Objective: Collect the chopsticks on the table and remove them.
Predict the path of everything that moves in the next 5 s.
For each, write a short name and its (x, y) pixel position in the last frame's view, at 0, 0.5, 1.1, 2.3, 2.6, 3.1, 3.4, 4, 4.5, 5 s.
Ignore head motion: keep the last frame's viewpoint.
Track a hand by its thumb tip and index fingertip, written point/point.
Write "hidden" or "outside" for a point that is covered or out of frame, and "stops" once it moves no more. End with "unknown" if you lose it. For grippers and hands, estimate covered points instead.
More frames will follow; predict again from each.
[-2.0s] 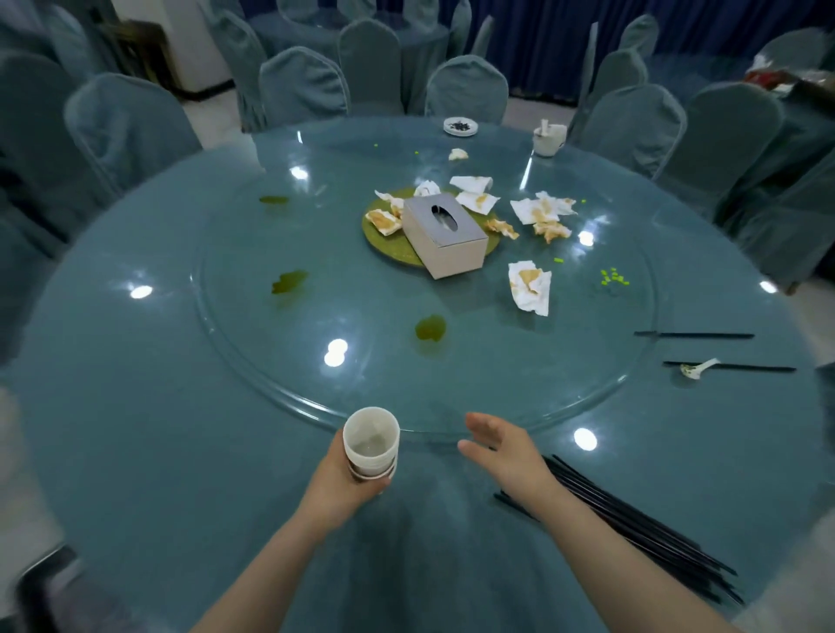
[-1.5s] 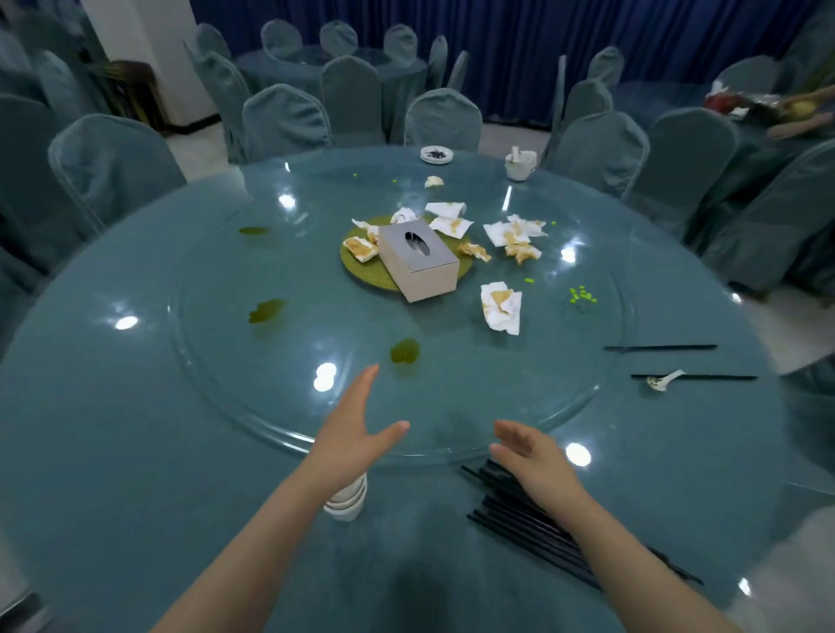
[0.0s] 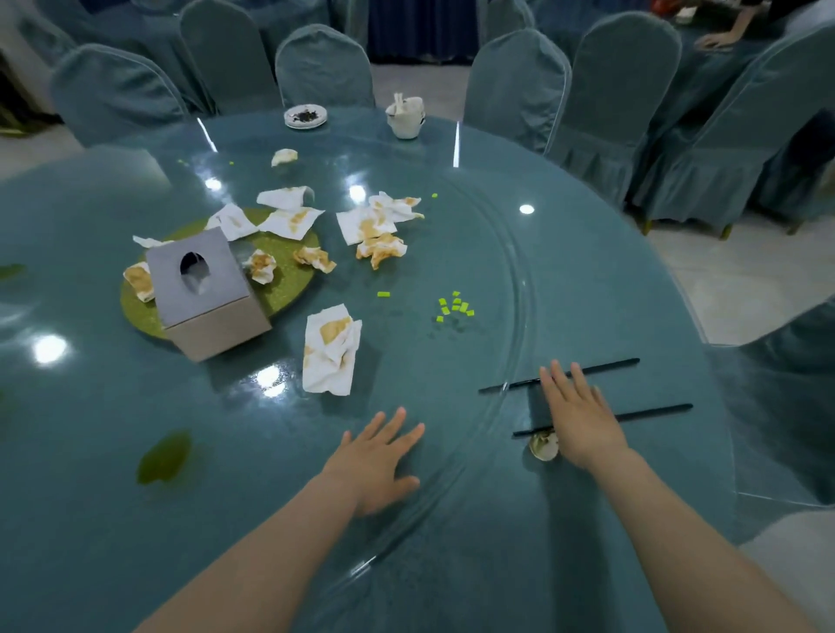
pair of black chopsticks: (584, 397) (585, 423) (558, 578) hidden hidden hidden hidden hidden hidden hidden
white ceramic spoon: (544, 444) (525, 458) (472, 576) outside outside outside outside outside outside outside
left hand: (415, 477)/(422, 420) (424, 469)/(428, 410) (457, 562)/(451, 549) outside outside outside outside outside outside outside
right hand: (573, 418)/(548, 363) (549, 435)/(534, 411) (478, 587)/(475, 580) outside outside outside outside outside outside outside

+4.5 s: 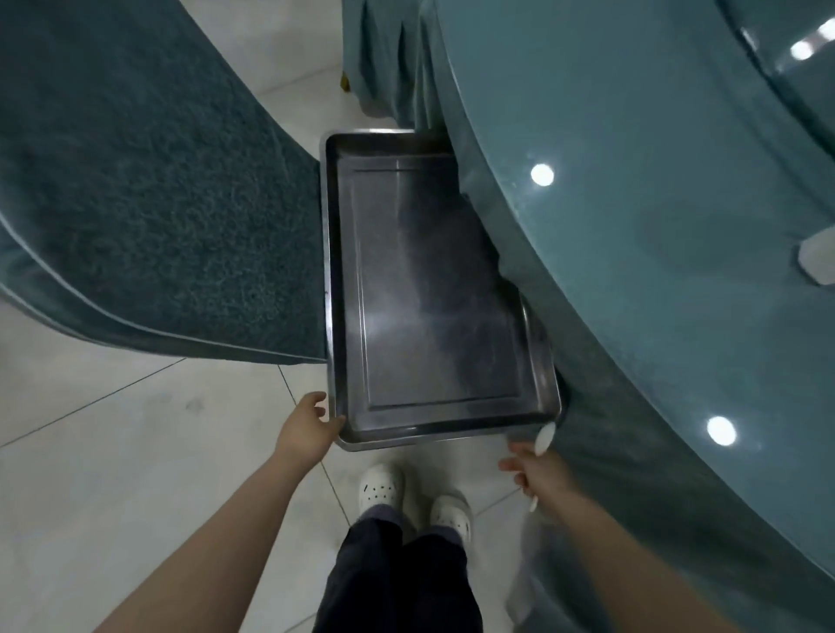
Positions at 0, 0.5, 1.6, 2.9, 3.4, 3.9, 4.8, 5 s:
white ceramic spoon: (543, 448) (539, 451) outside hidden hidden outside (794, 116) (775, 135)
rectangular metal tray: (434, 294) (431, 304) outside hidden hidden outside outside outside
left hand: (343, 418)/(323, 397) (340, 434)/(345, 430) outside unknown
right hand: (516, 452)/(509, 452) (507, 445)/(506, 452) outside unknown

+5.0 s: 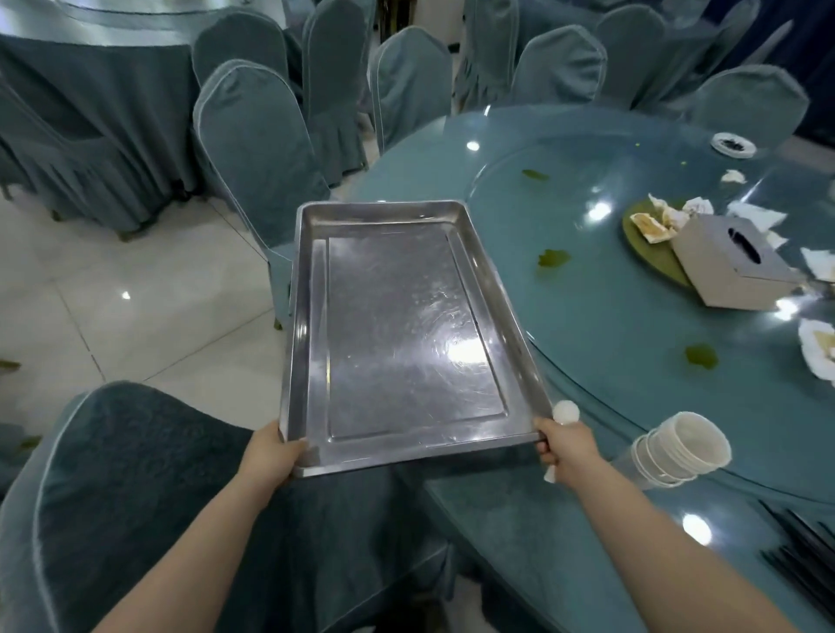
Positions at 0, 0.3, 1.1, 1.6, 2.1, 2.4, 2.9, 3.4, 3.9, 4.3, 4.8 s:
stack of white cups: (675, 452) (675, 452) (675, 452) (675, 452) (685, 451) (602, 383) (475, 338) (503, 362) stops
white ceramic spoon: (564, 422) (575, 432) (669, 530) (815, 552) (823, 534) (729, 465) (584, 390) (595, 383) (466, 408) (458, 425) (477, 423)
left hand: (304, 444)/(306, 433) (309, 442)/(309, 439) (423, 492)/(435, 486) (676, 506)/(620, 425) (723, 494)/(690, 443) (635, 426)/(607, 383) (493, 375)/(477, 338) (517, 361)/(506, 369) (417, 379)/(414, 375) (403, 401)/(404, 391) (584, 416)/(596, 404)
right hand: (535, 427)/(545, 428) (547, 433)/(552, 438) (634, 545)/(660, 557) (784, 571)/(808, 594) (813, 571)/(819, 585) (724, 499)/(712, 493) (590, 412)/(577, 406) (601, 407)/(588, 394) (481, 407)/(466, 402) (476, 418)/(464, 422) (690, 488)/(676, 466)

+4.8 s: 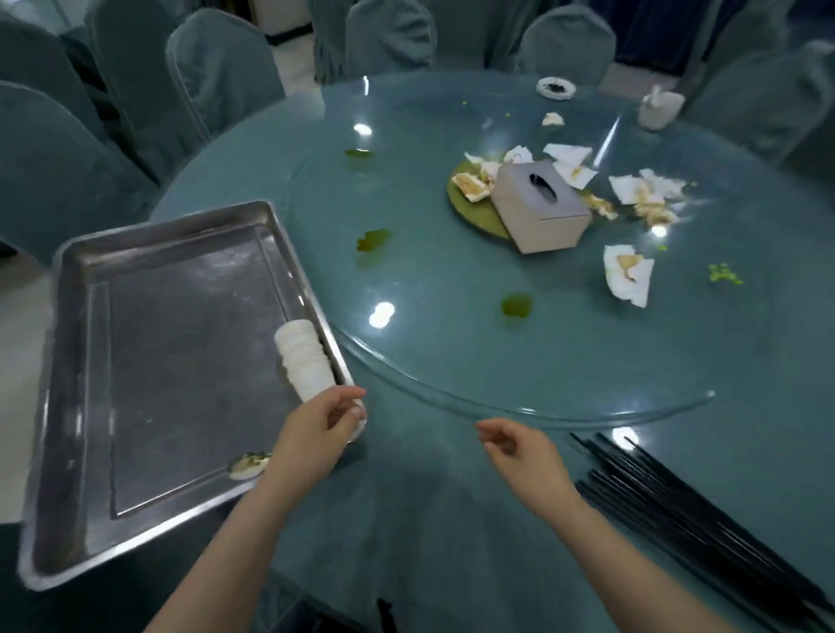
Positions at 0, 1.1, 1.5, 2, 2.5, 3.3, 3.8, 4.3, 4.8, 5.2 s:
bundle of black chopsticks: (698, 525) (646, 518) (631, 516) (637, 526) (628, 513) (331, 340) (261, 278) (284, 272) (259, 273) (251, 277)
left hand: (356, 414)/(367, 397) (617, 475)/(623, 448) (647, 521)/(673, 467) (648, 517)/(651, 493) (610, 501)/(614, 485) (260, 335)/(273, 325) (182, 302)/(177, 257) (187, 308)/(185, 280) (185, 302)/(183, 276) (205, 268)/(210, 239)
right hand: (488, 449)/(474, 431) (697, 550)/(707, 503) (703, 554)/(697, 517) (698, 556)/(703, 527) (681, 536)/(690, 511) (359, 346)/(361, 336) (273, 301)/(281, 298) (283, 285)/(291, 276) (266, 284)/(276, 279) (261, 259)/(278, 246)

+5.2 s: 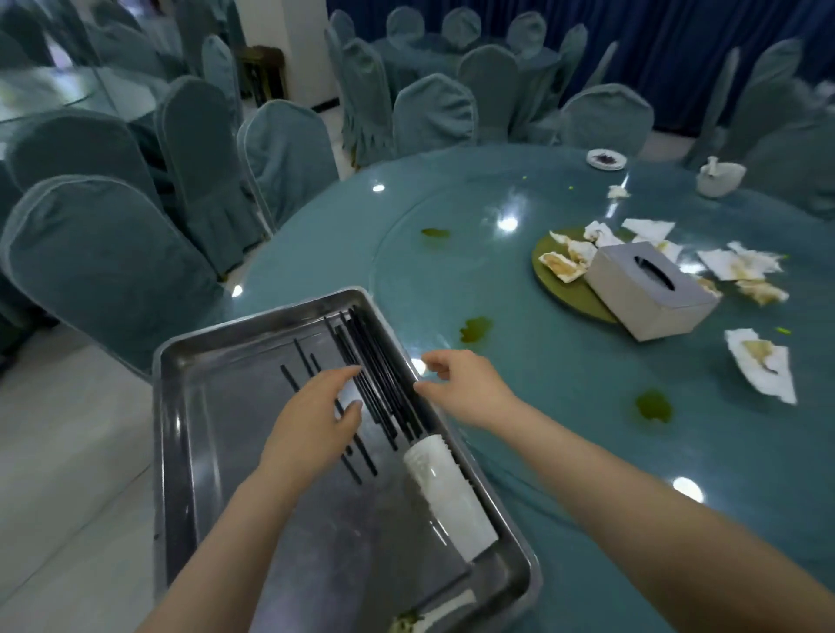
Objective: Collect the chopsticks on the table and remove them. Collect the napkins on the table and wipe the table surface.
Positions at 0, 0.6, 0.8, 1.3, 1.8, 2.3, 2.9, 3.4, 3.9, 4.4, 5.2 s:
left hand: (359, 396)/(359, 359) outside outside unknown
right hand: (415, 381)/(421, 360) outside outside unknown

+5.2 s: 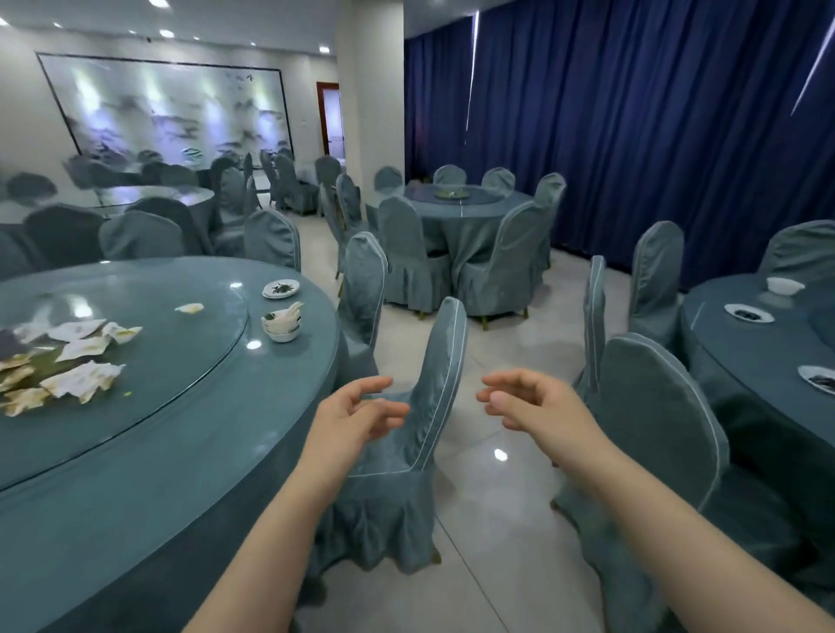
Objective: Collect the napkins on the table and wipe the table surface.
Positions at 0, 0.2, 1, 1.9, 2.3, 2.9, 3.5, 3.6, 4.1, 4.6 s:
stack of white bowls with spoons: (282, 324) (282, 324) (282, 324) (282, 324) (282, 324) (282, 324) (279, 324) (278, 330) (279, 316) (298, 248)
small white plates with scraps: (280, 288) (280, 288) (280, 288) (280, 288) (280, 288) (280, 288) (282, 292) (285, 292) (295, 290) (317, 231)
left hand: (383, 403)/(392, 379) (438, 354)/(443, 337) (430, 272)/(428, 264) (367, 240)/(360, 237) (331, 252)/(328, 248) (332, 289)/(326, 297) (282, 313)/(291, 328) (283, 322)/(289, 330) (294, 314)/(288, 314) (309, 250)/(305, 248)
right hand: (489, 396)/(482, 382) (520, 336)/(513, 327) (482, 250)/(478, 248) (387, 242)/(383, 242) (346, 242)/(343, 242) (303, 275)/(298, 280) (296, 289)/(294, 291) (298, 289)/(294, 291) (304, 283)/(300, 284) (328, 229)/(325, 228)

